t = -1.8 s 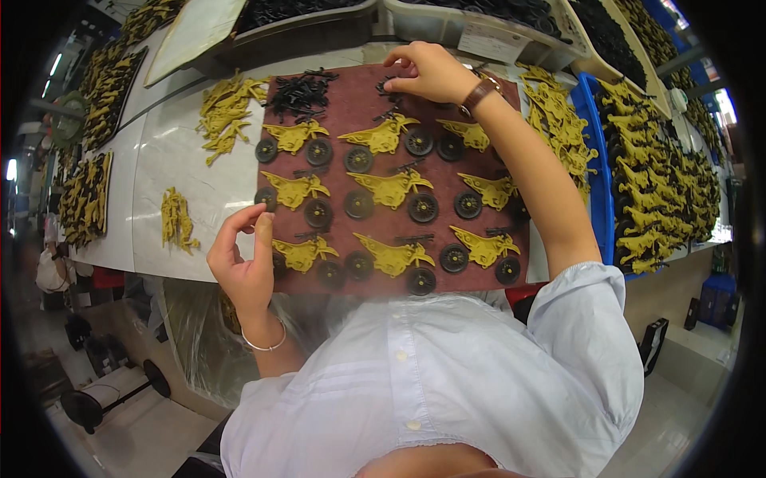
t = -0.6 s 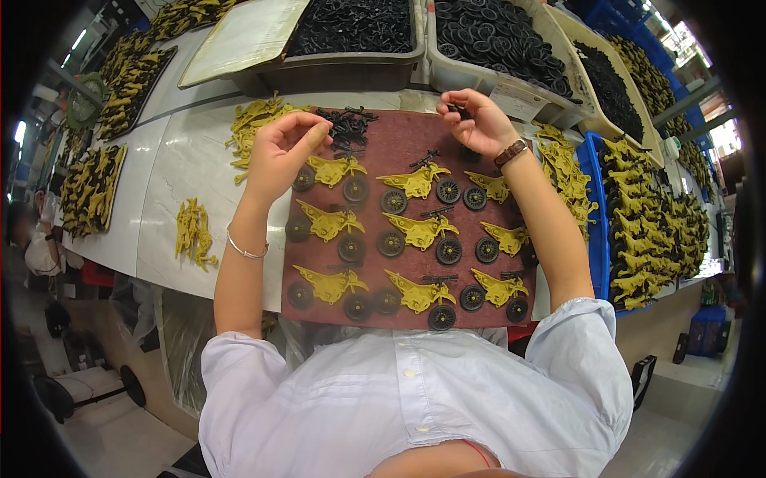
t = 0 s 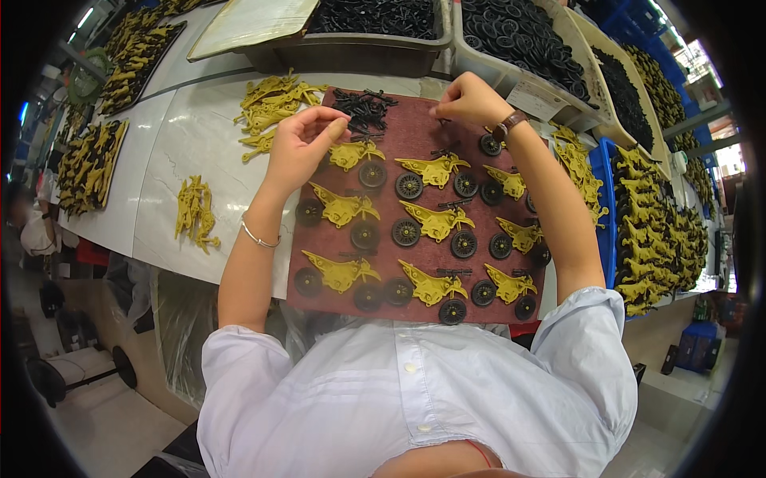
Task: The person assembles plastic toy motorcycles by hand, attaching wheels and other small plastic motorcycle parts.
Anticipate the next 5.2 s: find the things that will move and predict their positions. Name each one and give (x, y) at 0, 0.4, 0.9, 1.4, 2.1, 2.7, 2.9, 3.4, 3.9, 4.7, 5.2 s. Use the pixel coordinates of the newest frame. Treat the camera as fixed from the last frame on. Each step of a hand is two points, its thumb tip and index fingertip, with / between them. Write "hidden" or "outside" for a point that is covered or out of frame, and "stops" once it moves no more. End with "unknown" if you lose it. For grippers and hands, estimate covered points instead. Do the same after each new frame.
first handful of small black parts: (445, 118) (405, 114) (392, 135) (391, 138) (389, 143) (411, 190) (407, 195) (384, 187) hidden hidden hidden
small black plastic part: hidden (365, 125) (365, 156) (345, 165) hidden hidden hidden hidden hidden hidden hidden
small black plastic part: hidden hidden hidden hidden hidden hidden hidden (347, 200) (332, 215) (360, 205) (350, 212)
left hand: (342, 123)/(346, 121) (355, 134)/(363, 125) (337, 122)/(338, 122) (337, 157)/(332, 140) (335, 159)/(330, 142) (394, 190)/(392, 179) (379, 199)/(377, 189) (336, 216)/(331, 212) (316, 226)/(321, 204) (323, 230)/(328, 203) (331, 240)/(330, 222)
right hand: (432, 116)/(445, 118) (363, 120)/(364, 119) (366, 152)/(366, 143) (356, 169)/(357, 165) (354, 157)/(357, 151) (395, 130)/(377, 165) (391, 142)/(376, 179) (356, 202)/(356, 193) (344, 222)/(341, 215) (370, 203)/(363, 195) (366, 219)/(359, 209)

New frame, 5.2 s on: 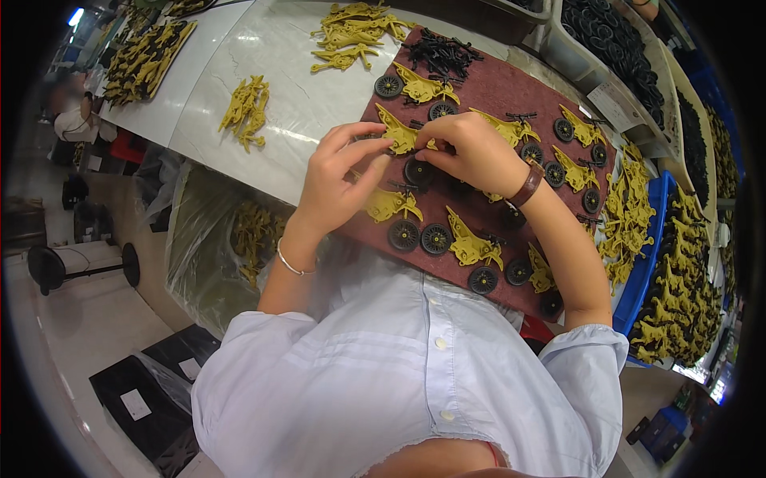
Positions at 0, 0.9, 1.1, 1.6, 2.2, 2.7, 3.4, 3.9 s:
first handful of small black parts: hidden hidden hidden hidden (496, 262) (507, 261) (517, 263) (514, 266)
small black plastic part: (410, 146) (388, 153) stops
small black plastic part: hidden hidden hidden hidden hidden (503, 252) (482, 237) (477, 243)
left hand: (384, 165)/(388, 146) (349, 212)/(365, 192) (352, 216)/(364, 191) (355, 227)/(365, 193) (472, 256)/(481, 241) (484, 265)/(501, 248) (466, 251)/(469, 242) (463, 250)/(472, 237)
right hand: (424, 156)/(421, 145) (383, 228)/(384, 221) (385, 228)/(388, 222) (377, 233)/(378, 226) (517, 214)/(474, 201) (521, 231)/(496, 216) (494, 246)/(489, 240) (491, 249)/(487, 236)

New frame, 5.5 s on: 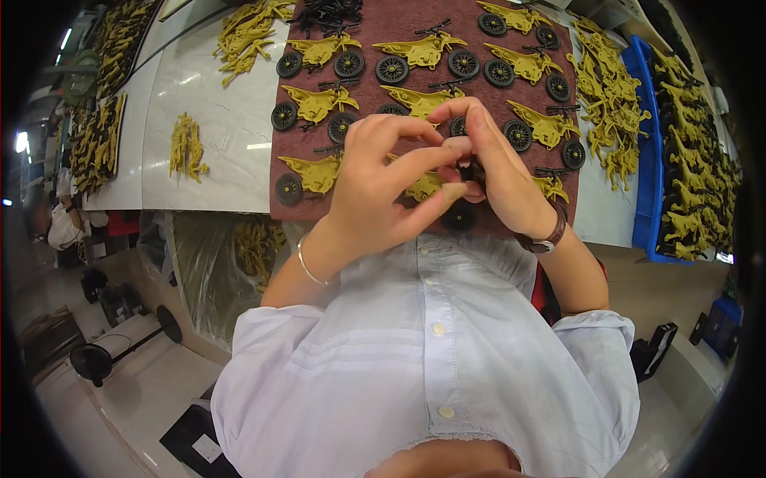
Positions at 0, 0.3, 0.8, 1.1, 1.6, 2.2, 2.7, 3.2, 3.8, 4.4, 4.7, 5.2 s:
first handful of small black parts: (472, 171) (469, 163) (483, 171) (484, 134) (485, 132) (485, 130) hidden hidden hidden hidden hidden hidden
small black plastic part: hidden hidden (456, 142) (429, 124) (422, 126) hidden hidden hidden hidden hidden hidden hidden
small black plastic part: hidden hidden hidden hidden hidden (466, 111) (449, 90) (425, 57) hidden hidden hidden hidden
small black plastic part: hidden hidden hidden hidden hidden hidden hidden hidden hidden (494, 40) (506, 26) (519, 32)
left hand: (448, 191)/(450, 163) (459, 178)/(462, 157) (447, 154)/(444, 140) (420, 139)/(415, 120) (415, 147)/(411, 109) (448, 134)/(448, 107) (442, 93)/(438, 86) (410, 60)/(407, 48) (414, 96)/(412, 62) (492, 51)/(490, 34) (504, 25)/(502, 14) (508, 52)/(507, 28)
right hand: (473, 112)/(429, 122) (474, 106)/(431, 108) (473, 101)/(428, 125) (444, 136)/(446, 125) (437, 137)/(440, 130) (474, 50)/(429, 65) (454, 52)/(426, 69) (431, 64)/(431, 57) (432, 68)/(437, 63) (502, 39)/(485, 22) (511, 38)/(507, 28) (528, 35)/(524, 29)

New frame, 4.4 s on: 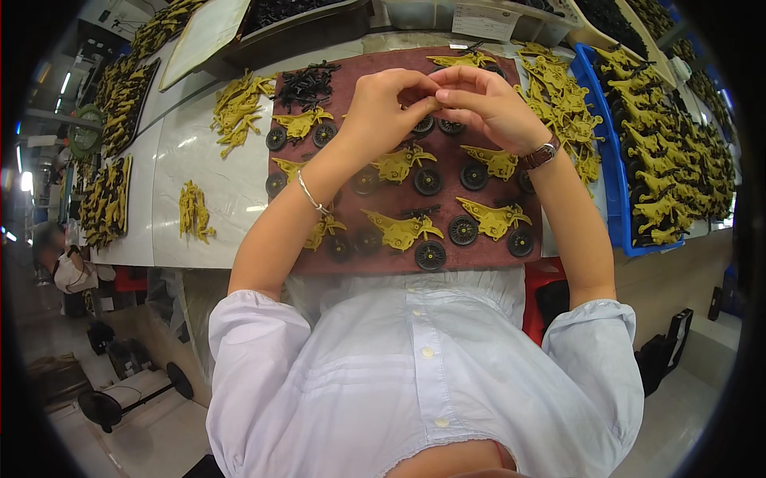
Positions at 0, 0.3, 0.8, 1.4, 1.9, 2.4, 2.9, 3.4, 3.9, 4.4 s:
small black plastic part: (437, 96) (448, 77) (468, 76) hidden hidden hidden hidden hidden hidden hidden
left hand: (437, 106)/(434, 90) (446, 77)/(443, 67) (459, 99)/(457, 74) (365, 64)/(365, 59) (313, 73)/(313, 67) (316, 86)/(315, 74) (220, 190)/(219, 185) (229, 189)/(229, 182) (228, 199)/(227, 192) (233, 205)/(232, 198)
right hand: (442, 94)/(429, 79) (454, 87)/(450, 79) (476, 77)/(472, 72) (478, 76)/(476, 70) (470, 81)/(465, 70) (480, 46)/(478, 33) (589, 38)/(597, 26) (578, 44)/(574, 23) (581, 30)/(588, 20) (585, 14)/(590, 17)

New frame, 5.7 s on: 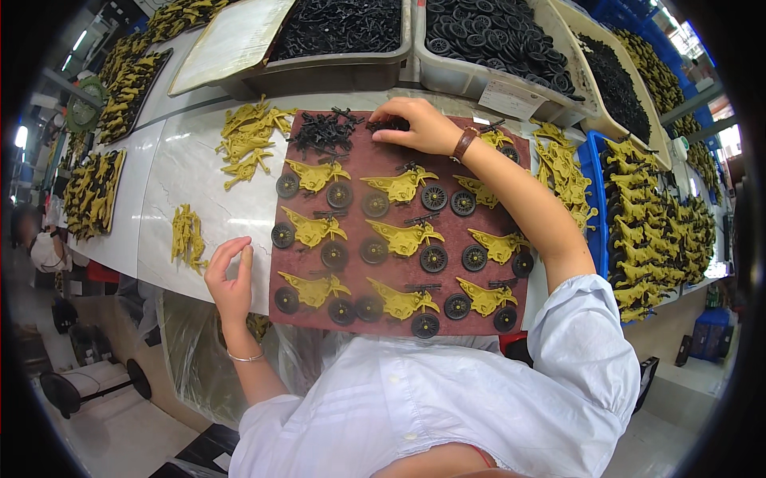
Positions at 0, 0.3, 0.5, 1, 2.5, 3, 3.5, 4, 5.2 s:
second handful of small black parts: (388, 124) (402, 138) stops
small black forked part: hidden hidden hidden (473, 141) (531, 226) (516, 236) (513, 211) (492, 204) hidden
right hand: (379, 140)/(376, 125) (385, 105)/(388, 101) (392, 92)/(393, 93) (461, 90)/(450, 97) (533, 211)/(522, 189) (527, 201)/(505, 192) (511, 216)/(499, 195) (498, 206)/(498, 201) (581, 222)/(524, 196)

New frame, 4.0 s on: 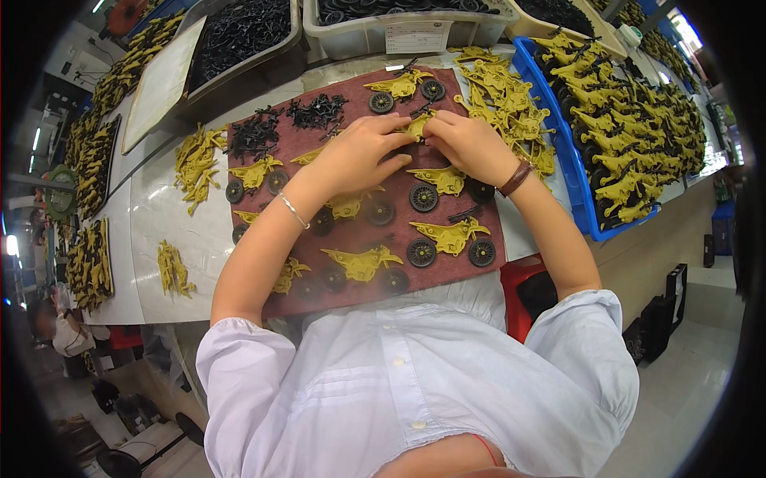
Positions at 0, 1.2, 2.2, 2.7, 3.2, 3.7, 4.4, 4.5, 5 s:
small black forked part: hidden (473, 179) (446, 225) (450, 220) (455, 196) (452, 196) stops
small black forked part: hidden hidden hidden hidden hidden hidden (453, 227) (456, 246) (450, 258)
left hand: (402, 154)/(410, 134) (463, 182)/(473, 165) (436, 234)/(432, 224) (439, 232)/(438, 217) (451, 237)/(441, 192) (455, 233)/(449, 194) (442, 242)/(442, 233) (444, 257)/(444, 240) (438, 269)/(440, 240)
right hand: (434, 140)/(432, 134) (511, 115)/(445, 115) (458, 238)/(452, 228) (461, 232)/(460, 219) (464, 202)/(463, 195) (485, 195)/(464, 173) (463, 237)/(462, 224) (465, 252)/(462, 241) (468, 266)/(463, 257)

